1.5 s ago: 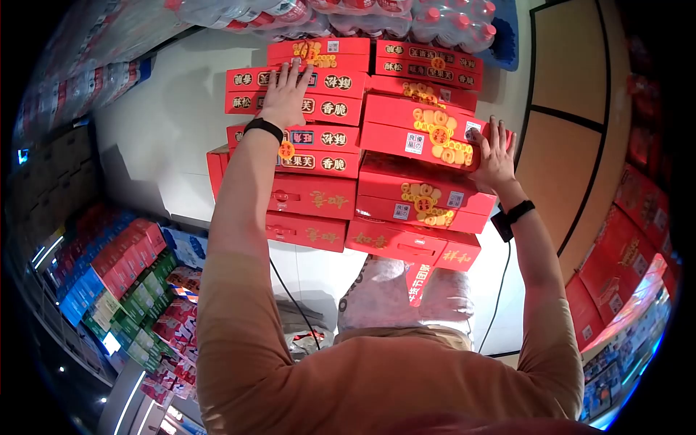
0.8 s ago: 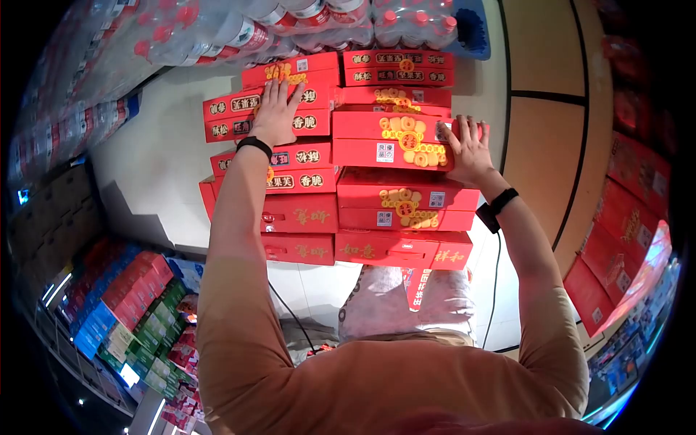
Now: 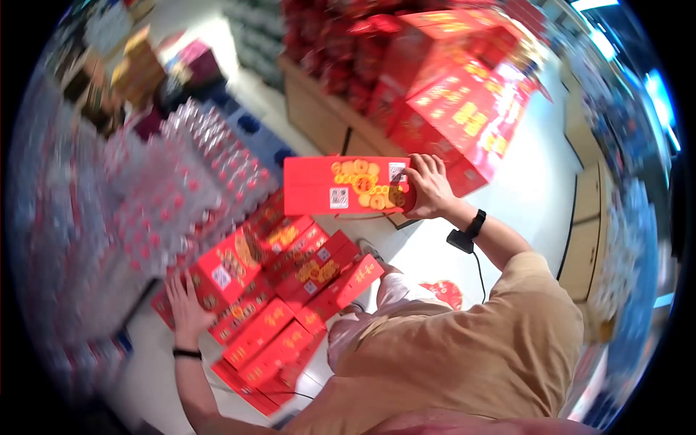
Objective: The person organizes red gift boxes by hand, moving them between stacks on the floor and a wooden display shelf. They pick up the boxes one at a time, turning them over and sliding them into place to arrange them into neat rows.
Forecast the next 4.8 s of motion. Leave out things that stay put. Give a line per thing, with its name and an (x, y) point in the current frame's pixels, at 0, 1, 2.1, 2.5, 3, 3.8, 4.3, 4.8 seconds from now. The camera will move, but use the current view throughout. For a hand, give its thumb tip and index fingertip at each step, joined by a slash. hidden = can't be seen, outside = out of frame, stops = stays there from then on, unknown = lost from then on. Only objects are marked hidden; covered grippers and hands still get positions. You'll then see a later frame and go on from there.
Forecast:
red nut pastry gift box with black labels: (212, 277) (498, 122) (483, 73) stops
red gift box with cookie pictures: (348, 185) (577, 249) (575, 135) (544, 81) (516, 64) (535, 59) (539, 57) (523, 52)
left hand: (217, 308)/(185, 269) (552, 124)/(562, 72) (511, 89)/(520, 61) (535, 141)/(535, 116) (541, 148)/(530, 134) (530, 84)/(533, 66) (531, 77)/(537, 63) (514, 84)/(520, 65)
right hand: (408, 212)/(406, 169) (575, 281)/(590, 264) (592, 163)/(600, 148) (560, 96)/(562, 81) (533, 66)/(525, 47) (535, 68)/(526, 49) (541, 67)/(535, 48) (526, 64)/(526, 51)

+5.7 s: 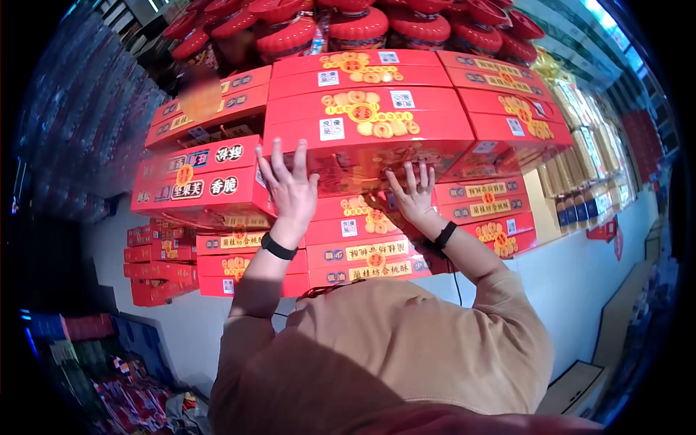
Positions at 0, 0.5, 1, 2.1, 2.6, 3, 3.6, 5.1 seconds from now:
red nut pastry gift box with black labels: (201, 183) (201, 183) (201, 183) (211, 165) (202, 172) (219, 162) (220, 164) (228, 166)
red gift box with cookie pictures: (364, 133) (368, 128) (380, 133) stops
left hand: (317, 183)/(305, 148) (320, 171)/(309, 137) (257, 233)/(210, 220) (201, 207)/(182, 199) (145, 183)/(132, 152) (213, 163)/(212, 102) (230, 141)/(223, 104) (274, 411)/(281, 417)
right hand: (397, 188)/(386, 172) (404, 178)/(391, 166) (377, 201)/(391, 173) (260, 179)/(239, 155) (321, 239)/(338, 208) (379, 292)/(413, 279) (406, 290)/(431, 272) (259, 361)/(256, 347)

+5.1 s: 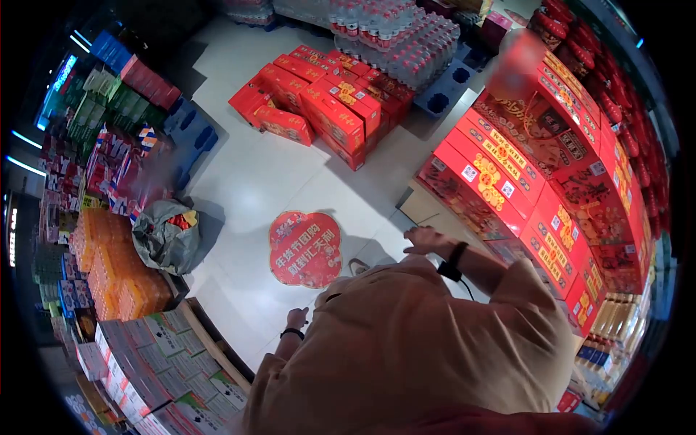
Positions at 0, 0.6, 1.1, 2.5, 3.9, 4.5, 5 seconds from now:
red nut pastry gift box with black labels: (318, 60) (318, 60) (318, 60) (318, 60) (324, 58) (324, 63) (344, 40)
red gift box with cookie pictures: (350, 100) (350, 100) (350, 100) (350, 100) (349, 96) (353, 95) (359, 86)
left hand: (308, 307)/(307, 318) (289, 287)/(284, 286) (274, 230)/(269, 230) (304, 103)/(297, 107) (341, 58)/(318, 63) (335, 60)/(322, 65) (336, 27)/(336, 32)
right hand: (405, 253)/(408, 238) (357, 186)/(365, 183) (361, 117)/(370, 124) (427, 97)/(438, 103) (371, 104)/(367, 94) (373, 105)/(372, 90) (382, 94)/(378, 80)

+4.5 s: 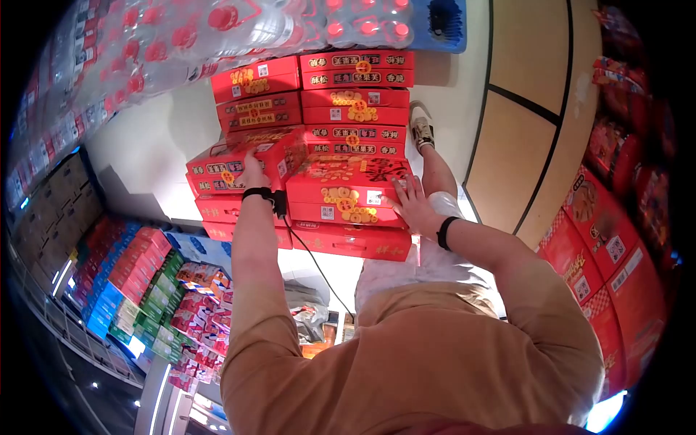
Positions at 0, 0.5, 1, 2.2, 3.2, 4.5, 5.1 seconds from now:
red nut pastry gift box with black labels: (245, 163) (236, 166) (260, 322) outside (586, 388) (595, 379) (597, 357)
red gift box with cookie pictures: (350, 194) (352, 188) (389, 212) (502, 388) (558, 382) (626, 350) (632, 327)
left hand: (252, 147)/(246, 163) (205, 197)/(213, 186) (300, 353)/(250, 352) outside (551, 398)/(569, 411) (575, 362)/(572, 386) (578, 363)/(559, 358)
right hand: (410, 232)/(383, 196) (414, 215)/(383, 184) (422, 255)/(395, 224) (490, 397)/(508, 395) (549, 389)/(554, 389) (626, 350)/(635, 347) (617, 325)/(628, 334)

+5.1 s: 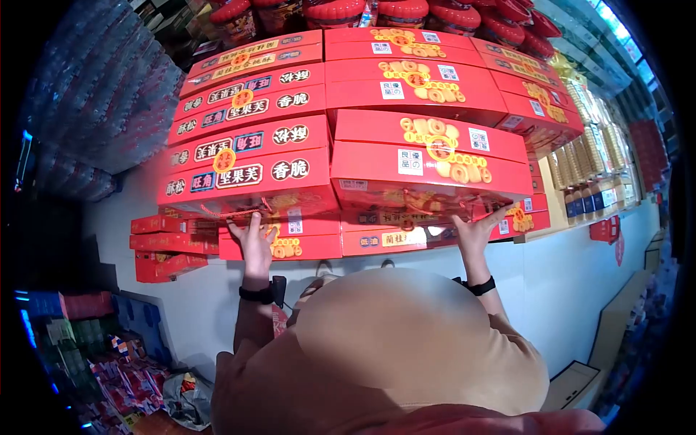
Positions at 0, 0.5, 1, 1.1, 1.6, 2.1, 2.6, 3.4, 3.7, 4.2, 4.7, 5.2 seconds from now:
red gift box with cookie pictures: (432, 163) (428, 159) (431, 162) (427, 156) (424, 166) (424, 165) (421, 154) stops
left hand: (258, 215)/(232, 220) (253, 214)/(237, 208) (256, 207)/(242, 199) (252, 214)/(245, 207) (251, 209)/(236, 205) (252, 206)/(242, 197) (251, 208)/(238, 202) (270, 239)/(272, 236) (252, 287)/(255, 288) (274, 378)/(275, 382) (265, 382)/(269, 385) (265, 383)/(271, 386)
right hand: (450, 215)/(510, 204) (445, 198)/(500, 186) (449, 198)/(497, 186) (444, 196)/(498, 184) (400, 210)/(445, 188) (499, 179)/(500, 170) (496, 180)/(502, 168) (492, 206)/(508, 193) (409, 250)/(414, 247) (279, 329)/(282, 322) (235, 334)/(234, 315) (199, 317)/(198, 305)

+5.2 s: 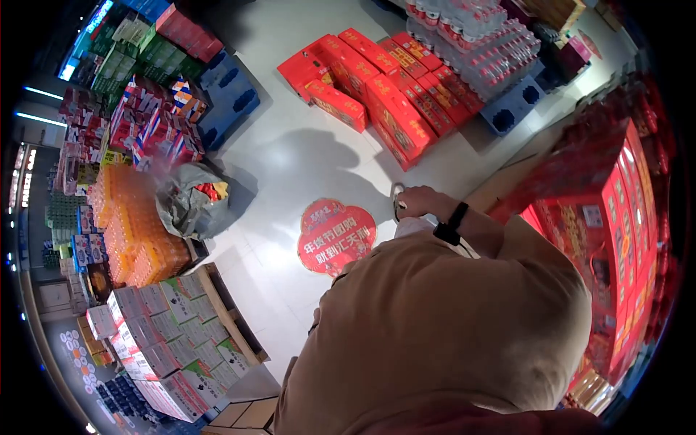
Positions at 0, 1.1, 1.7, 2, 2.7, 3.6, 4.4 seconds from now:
red nut pastry gift box with black labels: hidden (458, 87) (458, 87) (458, 87) (455, 85) (460, 88) (480, 52)
left hand: (332, 299)/(332, 305) (346, 90)/(338, 92) (399, 73)/(395, 76) (402, 106)/(392, 97) (410, 114)/(394, 100) (406, 107)/(386, 104) (419, 72)/(408, 54)
right hand: (401, 217)/(406, 203) (441, 117)/(450, 122) (495, 120)/(505, 127) (503, 112)/(508, 113) (466, 102)/(470, 92) (471, 109)/(476, 96) (502, 68)/(505, 57)

